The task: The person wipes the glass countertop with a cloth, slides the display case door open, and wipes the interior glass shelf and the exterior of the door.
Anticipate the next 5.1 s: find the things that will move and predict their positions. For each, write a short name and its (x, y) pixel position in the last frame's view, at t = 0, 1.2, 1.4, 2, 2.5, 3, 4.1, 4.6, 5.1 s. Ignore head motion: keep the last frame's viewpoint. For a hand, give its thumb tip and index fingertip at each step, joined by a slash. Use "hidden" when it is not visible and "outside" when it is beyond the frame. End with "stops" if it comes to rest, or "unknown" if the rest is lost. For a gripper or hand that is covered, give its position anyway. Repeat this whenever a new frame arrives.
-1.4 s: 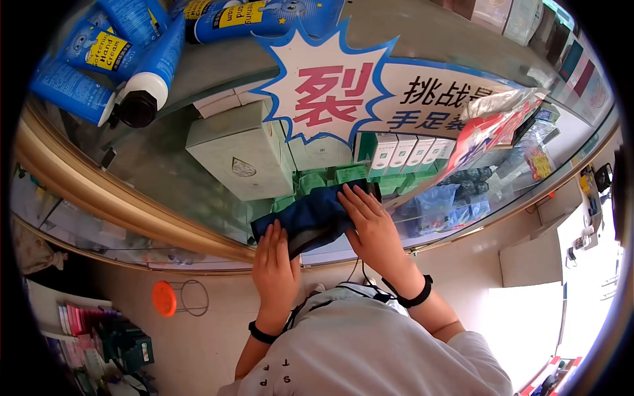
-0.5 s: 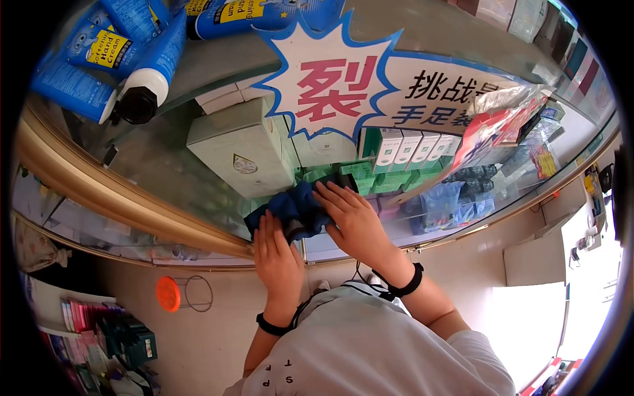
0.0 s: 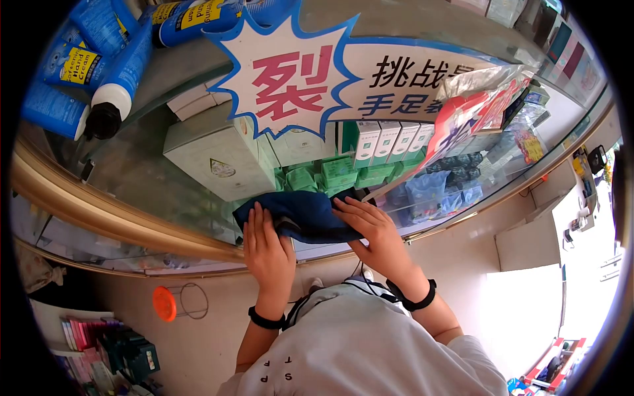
dark blue cloth: (300, 216) (282, 222) (271, 218) (270, 217) (277, 222) (276, 212) (323, 210) (318, 220) (291, 208)
left hand: (276, 232)/(266, 209) (263, 240)/(251, 220) (255, 231)/(244, 214) (253, 228)/(244, 213) (256, 234)/(248, 219) (252, 219)/(245, 207) (288, 215)/(284, 197) (285, 243)/(279, 222) (281, 254)/(273, 233)
right hand: (351, 238)/(335, 209) (325, 243)/(304, 216) (307, 243)/(286, 218) (304, 238)/(285, 211) (317, 242)/(295, 216) (310, 234)/(292, 209) (371, 231)/(358, 207) (367, 236)/(352, 206) (320, 197)/(302, 169)

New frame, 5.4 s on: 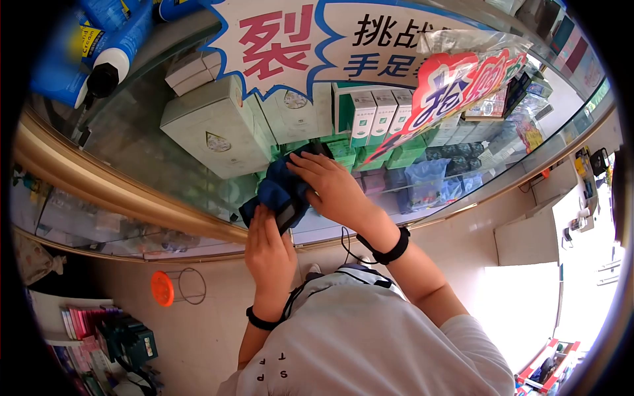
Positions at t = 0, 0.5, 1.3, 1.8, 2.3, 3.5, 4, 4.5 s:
dark blue cloth: (283, 190) (313, 202) (329, 196) (294, 194) (279, 180) (307, 175) (315, 196) (344, 177)
left hand: (279, 229)/(270, 208) (291, 240)/(290, 214) (301, 230)/(303, 208) (267, 238)/(265, 213) (264, 220)/(255, 199) (303, 207)/(294, 187) (296, 224)/(290, 202) (305, 189)/(300, 165)
right hand: (312, 188)/(292, 160) (352, 219)/(332, 189) (369, 207)/(355, 174) (341, 189)/(318, 160) (314, 168)/(294, 143) (339, 181)/(320, 154) (357, 204)/(336, 177) (391, 192)/(378, 164)

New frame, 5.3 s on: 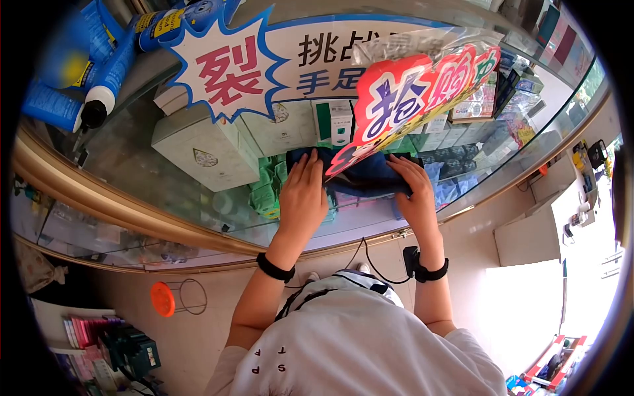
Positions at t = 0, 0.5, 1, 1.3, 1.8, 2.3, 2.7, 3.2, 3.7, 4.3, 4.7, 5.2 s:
dark blue cloth: (357, 175) (324, 181) (344, 183) (352, 180) (341, 189) (275, 212) (271, 194) (289, 208) (323, 195) (270, 218) (247, 214) (275, 219)
left hand: (316, 186)/(317, 161) (288, 186)/(285, 161) (311, 176)/(323, 146) (320, 175)/(335, 148) (306, 205)/(318, 170) (255, 242)/(253, 209) (264, 226)/(252, 194) (268, 229)/(258, 194) (299, 225)/(296, 185) (258, 243)/(250, 218) (250, 242)/(240, 222) (248, 243)/(250, 218)
right hand: (404, 189)/(391, 160) (369, 199)/(358, 170) (375, 197)/(366, 171) (387, 195)/(377, 170) (380, 197)/(369, 168) (313, 211)/(288, 183) (301, 178)/(279, 158) (347, 217)/(319, 194) (378, 199)/(361, 172) (304, 213)/(278, 198) (270, 205)/(249, 193) (324, 225)/(304, 194)

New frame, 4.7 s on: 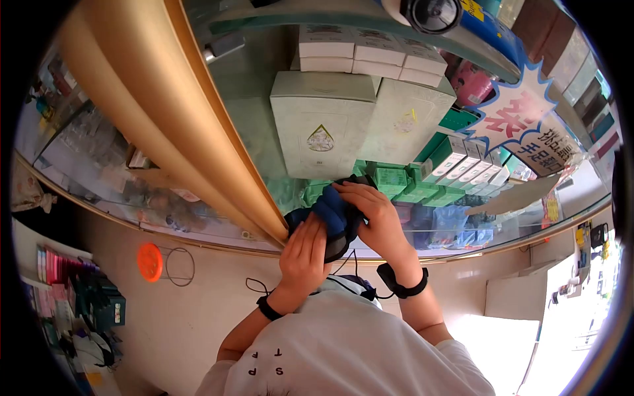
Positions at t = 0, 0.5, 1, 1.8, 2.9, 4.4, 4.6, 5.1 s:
dark blue cloth: (331, 215) (361, 228) (347, 232) (461, 227) (487, 227) (516, 238) (520, 243) (523, 250)
glass display case door: (558, 220) (558, 220) (558, 220) (558, 220) (558, 220) (575, 275) (576, 279) (569, 297)
left hand: (320, 245)/(321, 221) (319, 245)/(335, 221) (331, 249)/(331, 220) (428, 239)/(445, 217) (471, 242)/(481, 217) (508, 238)/(525, 219) (513, 240)/(529, 221) (519, 244)/(534, 227)
right hand: (359, 213)/(343, 194) (405, 246)/(401, 212) (373, 253)/(367, 220) (486, 243)/(487, 215) (497, 239)/(502, 219) (507, 268)/(516, 259) (512, 274)/(517, 269) (519, 288)/(522, 285)

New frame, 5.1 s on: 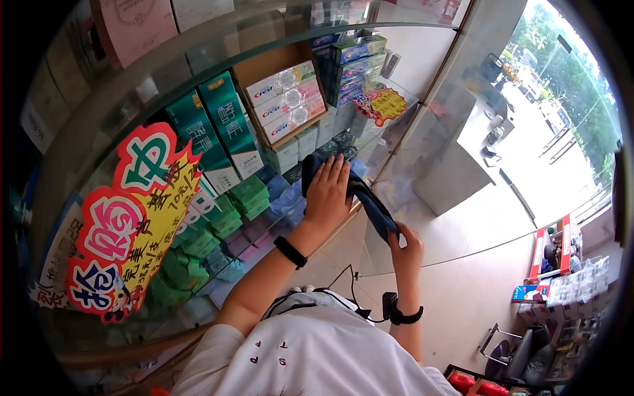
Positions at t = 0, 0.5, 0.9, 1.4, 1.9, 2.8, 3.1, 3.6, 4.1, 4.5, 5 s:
dark blue cloth: (357, 192) (336, 201) (282, 207) (303, 172) (321, 158) (327, 148) (325, 158) (290, 200) (249, 235) (260, 230) (367, 239)
glass display case door: (490, 163) (464, 189) stops
left hand: (348, 190)/(348, 160) (313, 218)/(313, 180) (272, 236)/(265, 205) (298, 202)/(289, 176) (311, 185)/(300, 162) (327, 179)/(320, 152) (321, 192)/(318, 164) (284, 232)/(281, 205) (236, 263)/(230, 241) (243, 256)/(236, 236) (333, 246)/(342, 228)
right hand: (391, 229)/(394, 222) (388, 203)/(389, 190) (318, 198)/(301, 177) (343, 155)/(328, 140) (355, 149)/(345, 133) (357, 137)/(347, 121) (356, 150)/(345, 131) (325, 197)/(308, 174) (281, 238)/(260, 216) (302, 229)/(279, 207) (393, 255)/(387, 238)

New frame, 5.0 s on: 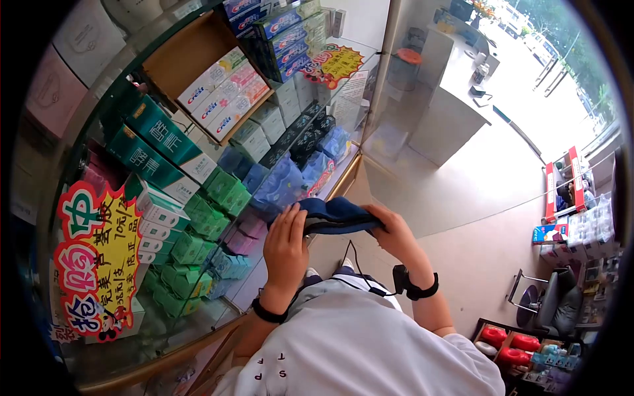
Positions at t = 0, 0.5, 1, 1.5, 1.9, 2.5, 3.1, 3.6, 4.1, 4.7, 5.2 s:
dark blue cloth: (335, 215) (504, 202) (472, 203) (399, 209) (348, 214) (299, 208) (288, 209) (271, 235) (187, 288) (201, 245) (213, 237)
glass display case door: (456, 129) (456, 129) (480, 139) (454, 129) (408, 84) (326, 75) (311, 74) (304, 103) stops
left hand: (300, 229)/(302, 209) (496, 225)/(512, 227) (456, 212)/(472, 194) (389, 223)/(397, 206) (338, 228)/(342, 210) (289, 218)/(288, 200) (283, 215)/(276, 205) (267, 250)/(261, 235) (183, 323)/(166, 306) (199, 280)/(178, 260) (214, 266)/(195, 248)
right hand: (371, 227)/(359, 209) (537, 254)/(550, 237) (462, 222)/(465, 205) (408, 227)/(401, 199) (369, 226)/(360, 199) (323, 216)/(311, 193) (310, 220)/(295, 202) (297, 238)/(271, 221) (217, 273)/(192, 270) (234, 231)/(210, 227) (240, 236)/(219, 226)

